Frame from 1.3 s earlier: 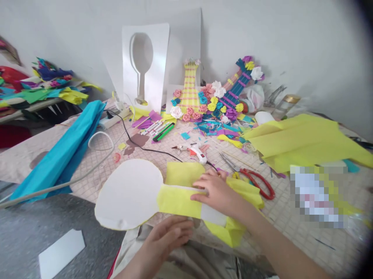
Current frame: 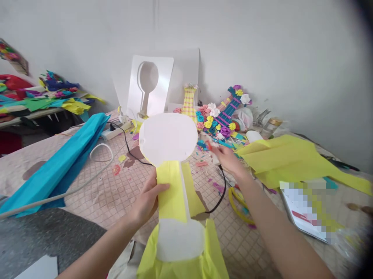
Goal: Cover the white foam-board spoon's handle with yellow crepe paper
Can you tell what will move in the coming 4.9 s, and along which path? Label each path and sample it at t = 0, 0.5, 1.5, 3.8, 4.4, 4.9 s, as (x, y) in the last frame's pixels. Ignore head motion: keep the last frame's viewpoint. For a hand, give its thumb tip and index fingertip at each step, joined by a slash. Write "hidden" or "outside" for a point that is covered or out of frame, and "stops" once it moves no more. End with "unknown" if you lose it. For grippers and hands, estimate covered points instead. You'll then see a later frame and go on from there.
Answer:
white foam-board spoon with yellow crepe paper: (172, 172) (191, 156) (196, 166) (192, 161) stops
white hot glue gun: (211, 145) (234, 151) (218, 162) (232, 165) stops
left hand: (171, 183)/(170, 168) (194, 162)/(191, 152) (205, 174)/(198, 166) (195, 165)/(192, 159) stops
right hand: (209, 147)/(210, 152) (230, 155)/(229, 159) (211, 168)/(209, 169) (225, 174)/(225, 175) stops

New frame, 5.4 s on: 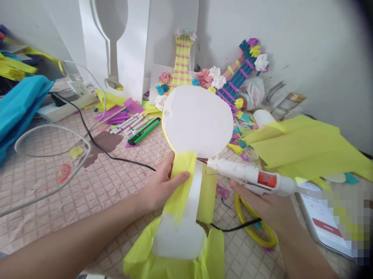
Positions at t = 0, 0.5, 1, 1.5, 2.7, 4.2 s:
white foam-board spoon with yellow crepe paper: (187, 162) (187, 162) (187, 162) (185, 160) (180, 159) (179, 157)
white hot glue gun: (252, 176) (249, 176) (248, 176) (247, 178) hidden (253, 212)
left hand: (192, 171)/(190, 156) (191, 171)/(190, 159) (187, 165)/(189, 155) (186, 164)/(188, 153) (179, 158)/(182, 149) (176, 156)/(179, 146)
right hand: (235, 189)/(233, 185) (231, 183)/(235, 188) (231, 183)/(235, 187) (230, 185)/(235, 195) unknown

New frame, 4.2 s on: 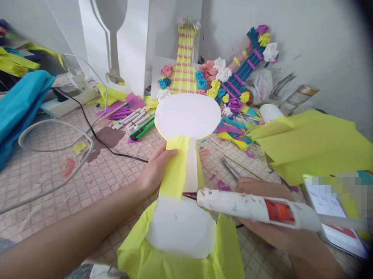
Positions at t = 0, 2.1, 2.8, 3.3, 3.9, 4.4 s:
white foam-board spoon with yellow crepe paper: (181, 153) (94, 107) (153, 136) (160, 140) (160, 140) (158, 138)
thin wooden stick: (240, 166) (240, 166) (250, 154) (177, 180) (189, 181) (193, 186)
left hand: (179, 151)/(182, 141) (82, 119)/(108, 107) (150, 138)/(150, 119) (159, 141)/(159, 137) (160, 141)/(159, 138) (156, 140)/(157, 133)

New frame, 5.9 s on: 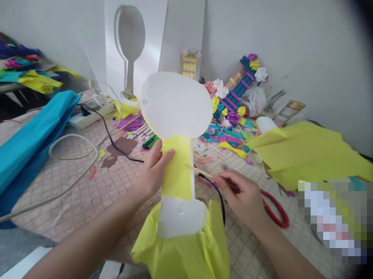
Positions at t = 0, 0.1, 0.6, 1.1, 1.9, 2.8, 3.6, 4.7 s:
white foam-board spoon with yellow crepe paper: (177, 149) (176, 148) (182, 153) (185, 158) (187, 158) (188, 157) (185, 156) (184, 159)
thin wooden stick: (203, 173) (204, 168) (209, 166) (213, 164) (214, 164) (213, 166) (213, 167) (205, 196)
left hand: (176, 151)/(176, 145) (176, 150)/(175, 145) (181, 155)/(181, 150) (185, 158)/(185, 154) (188, 160)/(186, 156) (191, 162)/(187, 156) (188, 159)/(185, 154) (188, 161)/(188, 154)
right hand: (217, 180)/(217, 185) (218, 179)/(219, 183) (220, 177)/(218, 182) (222, 176)/(220, 180) (221, 175)/(220, 180) (224, 175)/(222, 180) (221, 176)/(224, 180) (216, 191)/(218, 194)

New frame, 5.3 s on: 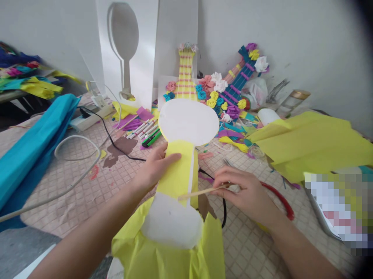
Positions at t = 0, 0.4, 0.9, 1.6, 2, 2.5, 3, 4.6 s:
white foam-board spoon with yellow crepe paper: (180, 154) (180, 153) (186, 155) (191, 158) (189, 158) (191, 158) (196, 163) (173, 148)
thin wooden stick: (198, 193) (199, 195) (199, 185) (212, 159) (208, 166) (213, 161) (218, 165) hidden
left hand: (184, 154)/(183, 149) (184, 154)/(183, 149) (186, 153)/(187, 149) (192, 160)/(190, 155) (192, 158)/(192, 153) (193, 160)/(191, 154) (197, 166)/(196, 159) (165, 161)/(170, 139)
right hand: (212, 189)/(215, 192) (212, 192)/(215, 194) (211, 184)/(214, 188) (221, 169)/(223, 173) (220, 171)/(222, 176) (224, 167)/(225, 172) (224, 169)/(224, 173) (215, 126)/(216, 133)

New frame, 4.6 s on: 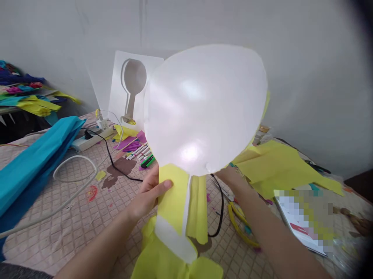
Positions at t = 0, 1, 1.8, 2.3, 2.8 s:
white foam-board spoon with yellow crepe paper: (177, 170) (183, 176) (183, 178) (183, 182) (181, 187)
white hot glue gun: hidden (206, 157) (204, 158) (203, 161) (203, 167)
left hand: (172, 180)/(174, 163) (187, 177)/(185, 168) (187, 177)/(187, 169) (182, 172)/(183, 166) (181, 170)/(182, 168)
right hand: (205, 152)/(205, 157) (202, 167)/(195, 165) (199, 169)/(193, 169) (198, 172)/(190, 168) (197, 180)/(188, 176)

